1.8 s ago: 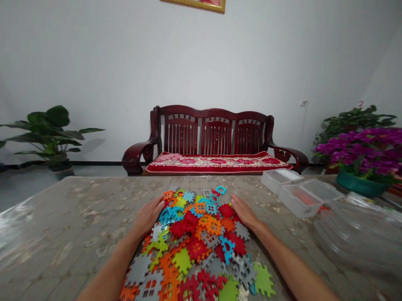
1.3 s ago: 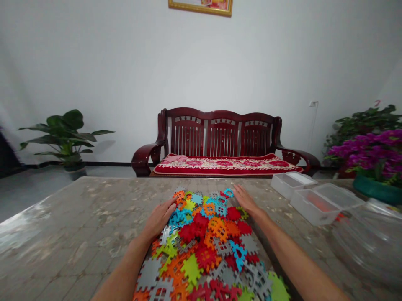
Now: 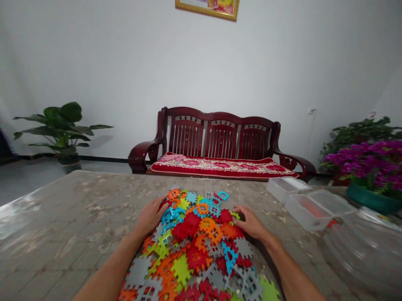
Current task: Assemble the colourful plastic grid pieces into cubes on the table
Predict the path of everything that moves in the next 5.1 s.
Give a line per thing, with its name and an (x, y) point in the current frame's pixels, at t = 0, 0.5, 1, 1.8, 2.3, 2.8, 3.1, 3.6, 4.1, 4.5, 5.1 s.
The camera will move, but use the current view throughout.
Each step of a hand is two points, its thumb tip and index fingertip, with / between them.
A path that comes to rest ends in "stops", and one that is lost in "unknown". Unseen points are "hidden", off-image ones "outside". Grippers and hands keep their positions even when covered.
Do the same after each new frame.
lime green square frame piece: (235, 217) (241, 211) (242, 208) (250, 203) stops
red solid grid piece: (225, 217) (225, 217) (225, 217) (227, 216) (232, 215) (257, 205) (265, 210) (265, 209) stops
light blue window piece: (215, 211) (215, 211) (215, 211) (215, 211) (215, 211) (215, 211) (215, 211) (215, 211) (215, 211) (215, 211) (231, 211)
right hand: (235, 222)/(232, 213) (248, 206)/(245, 199) (238, 211)/(237, 205) (231, 209)/(229, 204) (232, 213)/(228, 209) (261, 209)/(255, 205) (266, 209)/(266, 202) (266, 212)/(263, 204) (266, 210)/(263, 206) (254, 212)/(247, 206) (228, 219)/(226, 209)

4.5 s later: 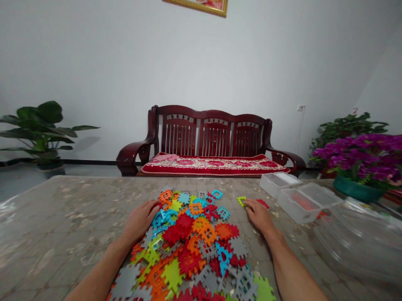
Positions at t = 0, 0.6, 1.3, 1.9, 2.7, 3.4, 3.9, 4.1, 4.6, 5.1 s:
light blue window piece: (223, 213) (225, 212) (231, 207) (231, 201) hidden hidden (233, 201) stops
pile of colourful grid pieces: (186, 247) (186, 247) (186, 247) (186, 247) (186, 247) (186, 247) (185, 245) (177, 247) (173, 251) (169, 252)
left hand: (158, 206)/(162, 204) (158, 206)/(161, 204) (158, 206)/(161, 203) (158, 206)/(161, 204) (158, 206)/(161, 204) (158, 206)/(161, 204) (158, 206)/(160, 203) (149, 201)/(153, 198) stops
right hand: (248, 209)/(241, 204) (222, 218)/(220, 208) (236, 210)/(233, 206) (236, 205)/(233, 200) (219, 200)/(216, 196) (227, 205)/(220, 203) (215, 208)/(209, 210) (209, 209)/(201, 210) (226, 252)/(224, 225) (197, 249)/(199, 224)

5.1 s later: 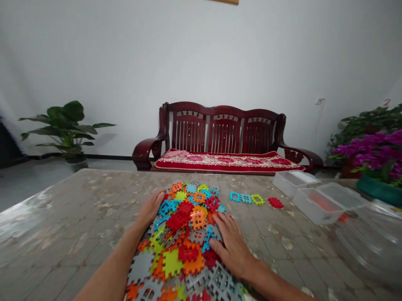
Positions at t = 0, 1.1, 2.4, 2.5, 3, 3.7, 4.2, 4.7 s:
lime green arch frame piece: hidden (204, 190) (203, 193) (208, 191) (237, 207) (242, 209) (258, 196) (260, 196)
right hand: (212, 242)/(213, 219) (209, 190)/(204, 188) (209, 198)/(204, 195) (214, 194)/(210, 191) (250, 214)/(243, 206) (243, 214)/(243, 205) (258, 199)/(264, 192) (241, 203)/(235, 198)

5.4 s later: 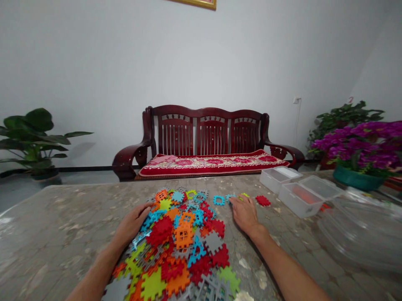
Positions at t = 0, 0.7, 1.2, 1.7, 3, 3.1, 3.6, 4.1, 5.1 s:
red solid grid piece: (217, 227) (217, 227) (217, 227) (217, 227) (217, 226) (216, 225) (241, 198) (262, 198) (257, 195)
right hand: (236, 205)/(230, 200) (245, 201)/(248, 197) (243, 199)/(245, 194) (235, 204)/(230, 200) (225, 234)/(214, 211) (223, 232)/(213, 210) (243, 204)/(242, 194) (262, 201)/(269, 196) (238, 204)/(234, 199)

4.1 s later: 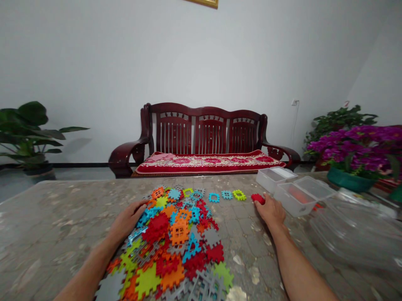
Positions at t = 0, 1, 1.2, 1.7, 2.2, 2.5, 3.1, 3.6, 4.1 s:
blue open frame piece: (195, 214) (195, 214) (195, 214) (195, 214) (195, 214) (199, 213) (200, 214) (203, 209) (214, 209)
right hand: (257, 200)/(264, 195) (234, 203)/(230, 197) (212, 214)/(207, 202) (206, 224)/(199, 208) (216, 211)/(211, 209) (211, 217)/(200, 203) (209, 219)/(199, 204) (212, 214)/(202, 197) (221, 214)/(214, 197)

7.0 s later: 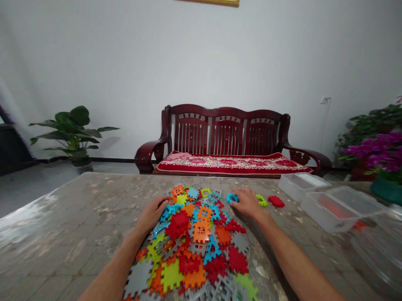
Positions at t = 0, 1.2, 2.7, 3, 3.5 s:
pile of colourful grid pieces: (190, 246) (189, 257) (182, 242) (181, 240) (181, 239)
left hand: (167, 200)/(171, 198) (174, 196)/(176, 189) (175, 204)/(180, 196) (164, 201)/(168, 198) (145, 198)/(149, 195)
right hand: (232, 203)/(232, 191) outside/(231, 246) (212, 194)/(212, 188) (204, 191)/(206, 189) (268, 200)/(263, 190)

